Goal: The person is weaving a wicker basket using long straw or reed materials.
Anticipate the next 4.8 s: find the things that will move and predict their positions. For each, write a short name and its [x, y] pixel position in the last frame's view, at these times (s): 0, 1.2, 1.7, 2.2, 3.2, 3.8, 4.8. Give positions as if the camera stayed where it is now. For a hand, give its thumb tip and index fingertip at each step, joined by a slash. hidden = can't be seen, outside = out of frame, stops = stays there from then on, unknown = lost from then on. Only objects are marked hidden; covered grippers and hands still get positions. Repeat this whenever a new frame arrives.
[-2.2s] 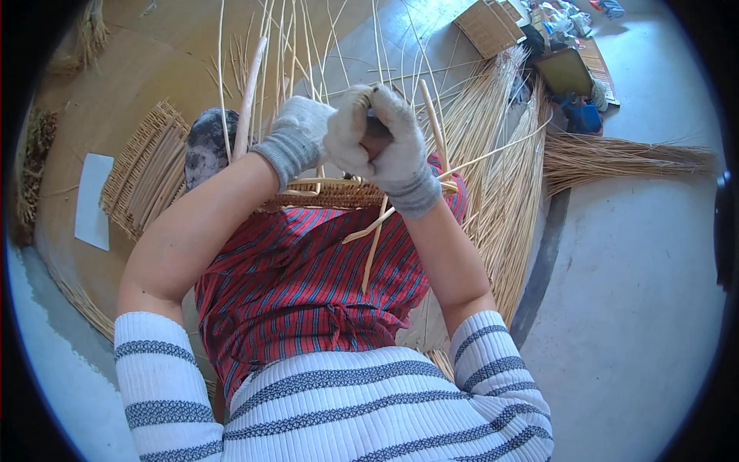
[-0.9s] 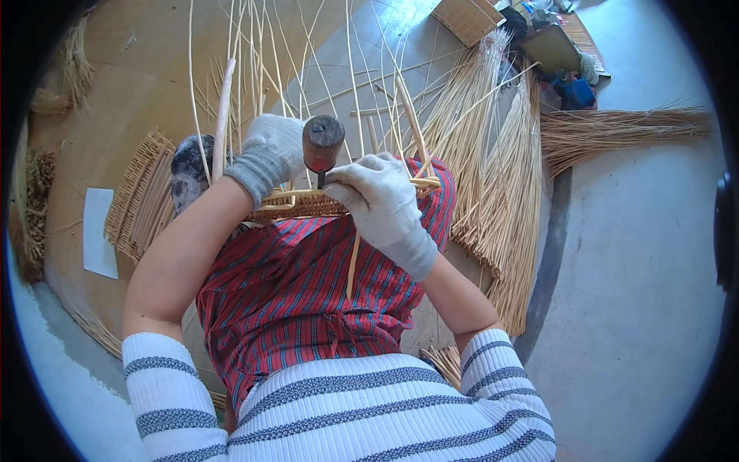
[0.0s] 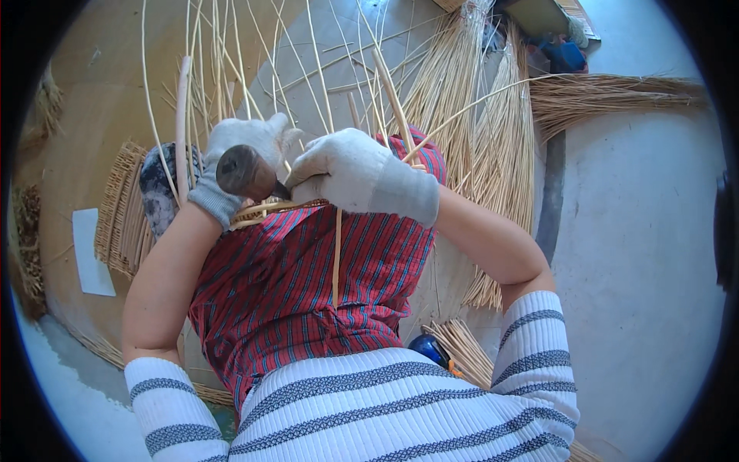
unfinished wicker basket with long upright stakes: [312, 203] [305, 191] [298, 188] [312, 191] [299, 191] [288, 178] [286, 176]
metal awl with wooden handle: [249, 176] [272, 144] [296, 114] [420, 127] [286, 252] [287, 244] [326, 231]
left hand: [298, 134]/[277, 135] [273, 117]/[263, 108] [282, 107]/[259, 104] [301, 114]/[275, 104] [302, 123]/[277, 117] [268, 226]/[285, 180] [277, 210]/[283, 183]
right hand: [307, 196]/[295, 183] [281, 188]/[274, 156] [323, 150]/[305, 143] [404, 229]/[405, 223] [293, 213]/[271, 188] [283, 201]/[270, 174] [290, 213]/[273, 173]

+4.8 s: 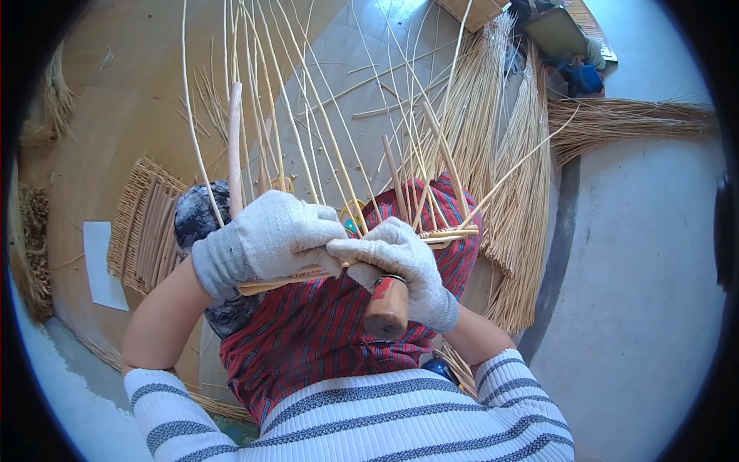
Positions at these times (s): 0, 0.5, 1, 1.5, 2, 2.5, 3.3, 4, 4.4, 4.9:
unfinished wicker basket with long upright stakes: [346, 245] [348, 241] [346, 238] [341, 256] [338, 258] [331, 254] [337, 258] [347, 254] [338, 260] [345, 247]
metal awl with wooden handle: [388, 303] [389, 335] [386, 344] [369, 317] [439, 205] [364, 171] [427, 155] [388, 182] [375, 197] [350, 253]
left hand: [336, 278]/[340, 248] [335, 246]/[351, 220] [352, 261]/[371, 227] [326, 219]/[338, 197] [320, 202]/[325, 186] [322, 194]/[316, 179] [329, 201]/[325, 187] [321, 213]/[324, 196] [318, 213]/[325, 183] [327, 225]/[326, 205]
right hand: [351, 283]/[338, 247] [347, 279]/[343, 257] [350, 291]/[344, 268] [340, 280]/[331, 261] [361, 277]/[364, 200] [426, 212]/[283, 193] [528, 135]/[442, 129] [462, 133]/[390, 173] [425, 182]/[340, 213] [362, 278]/[327, 282]

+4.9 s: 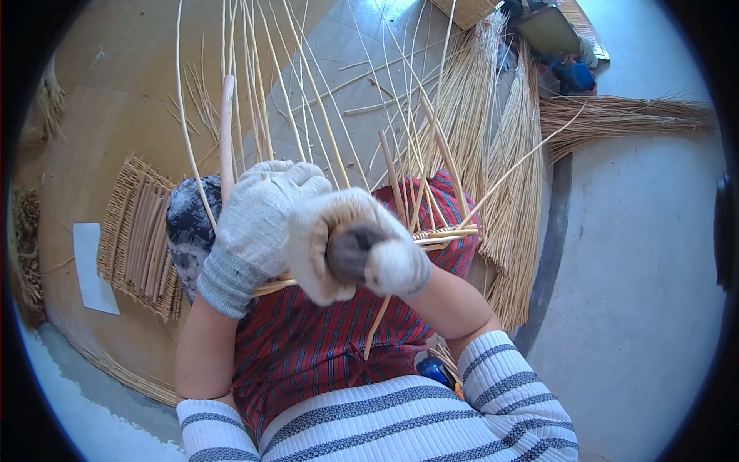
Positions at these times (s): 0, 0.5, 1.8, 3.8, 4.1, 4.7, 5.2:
unfinished wicker basket with long upright stakes: [346, 245] [342, 256] [335, 246] [349, 238] [347, 235] [337, 247] [376, 261]
metal awl with wooden handle: [350, 252] [323, 203] [300, 185] [614, 315] [611, 370] [383, 237] [498, 168]
left hand: [326, 221]/[326, 200] [312, 211]/[314, 185] [298, 190]/[295, 177] [304, 149]/[288, 147] [296, 155]/[297, 140] [315, 168]/[334, 142] [446, 208]/[476, 208]
right hand: [379, 278]/[330, 282] [349, 188]/[308, 188] [343, 294]/[363, 278] [423, 280]/[416, 257] [450, 339]/[451, 323] [442, 294]/[442, 290] [508, 212]/[488, 213]

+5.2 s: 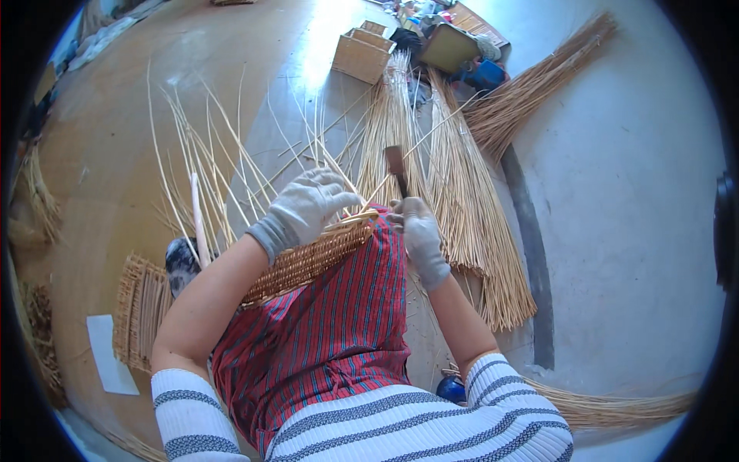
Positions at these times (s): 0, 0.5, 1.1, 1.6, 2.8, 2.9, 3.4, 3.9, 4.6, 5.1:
unfinished wicker basket with long upright stakes: [303, 260] [318, 247] [305, 257] [303, 266] [290, 275] [293, 269] [274, 272] [308, 294] [214, 234] [198, 239]
metal awl with wooden handle: [398, 173] [259, 171] [310, 234] [373, 249] [292, 248] [474, 285] [296, 225] [295, 314] [258, 338] [366, 239]
left hand: [340, 207]/[359, 197] [334, 214]/[329, 211] [268, 189]/[261, 185] [264, 181]/[256, 176] [270, 180]/[263, 172] [268, 178]/[261, 170] [249, 196]/[252, 195] [241, 314]/[255, 306] [144, 301]/[158, 276] [139, 309]/[151, 284]
right hand: [410, 197]/[397, 207] [295, 172]/[299, 174] [350, 248]/[353, 242] [412, 283]/[413, 277] [342, 300]/[343, 287] [341, 324]/[338, 312] [337, 237]/[342, 237] [338, 318]/[341, 307] [309, 340]/[311, 347] [383, 268]/[364, 279]

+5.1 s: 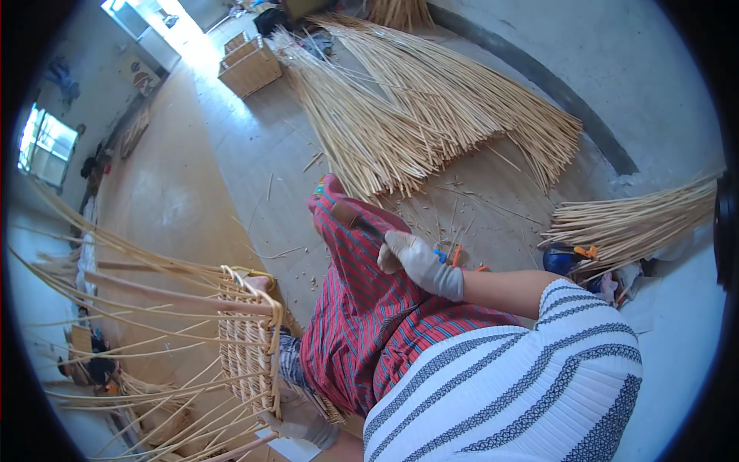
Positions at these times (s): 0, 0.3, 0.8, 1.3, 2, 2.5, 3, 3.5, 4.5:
unfinished wicker basket with long upright stakes: [248, 344] [253, 321] [261, 324] [286, 351] [306, 296] [313, 310] [311, 305] stops
metal awl with wooden handle: [358, 223] [428, 233] [420, 252] [420, 252] [420, 252] [420, 252] [420, 252] [420, 252] hidden
left hand: [262, 407]/[257, 385] [261, 389]/[257, 366] [254, 383]/[258, 362] [258, 383]/[267, 361] [287, 344]/[291, 324] [298, 342]/[296, 329] [305, 321]/[352, 306] [235, 273]/[326, 257] [387, 234]/[397, 212]
right hand: [388, 236]/[383, 256] [432, 243]/[437, 250] [284, 264]/[288, 261] [299, 314]/[298, 313] [370, 270]/[367, 269] [332, 278]/[317, 260] [344, 289]/[333, 283] [414, 185]/[419, 168] [371, 223]/[382, 191]

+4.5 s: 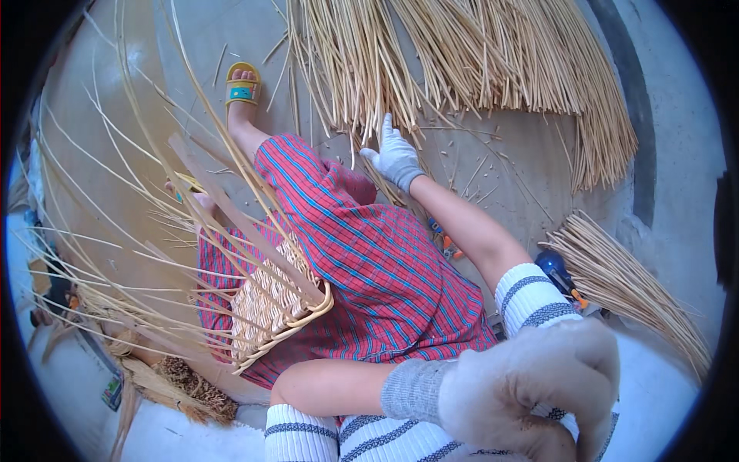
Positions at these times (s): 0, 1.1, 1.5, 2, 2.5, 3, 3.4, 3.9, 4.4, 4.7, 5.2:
single long reed: hidden hidden hidden [409, 79] [429, 131] hidden hidden hidden hidden hidden hidden
left hand: [550, 458]/[587, 437] [548, 441]/[612, 417] [586, 428]/[601, 406] outside/[618, 445] [527, 396]/[540, 371] [221, 396]/[234, 370] [203, 353]/[203, 339] [194, 353]/[192, 338] [184, 363]/[180, 351] [193, 343]/[199, 331] [197, 333]/[200, 325]
right hand: [365, 153]/[395, 113] [435, 137]/[435, 133] [427, 115]/[422, 112] [426, 99]/[424, 97] [443, 226]/[437, 220] [409, 197]/[395, 191] [454, 87]/[460, 82] [433, 79]/[447, 79] [438, 75]/[447, 73] [419, 96]/[422, 92] [440, 96]/[439, 86]

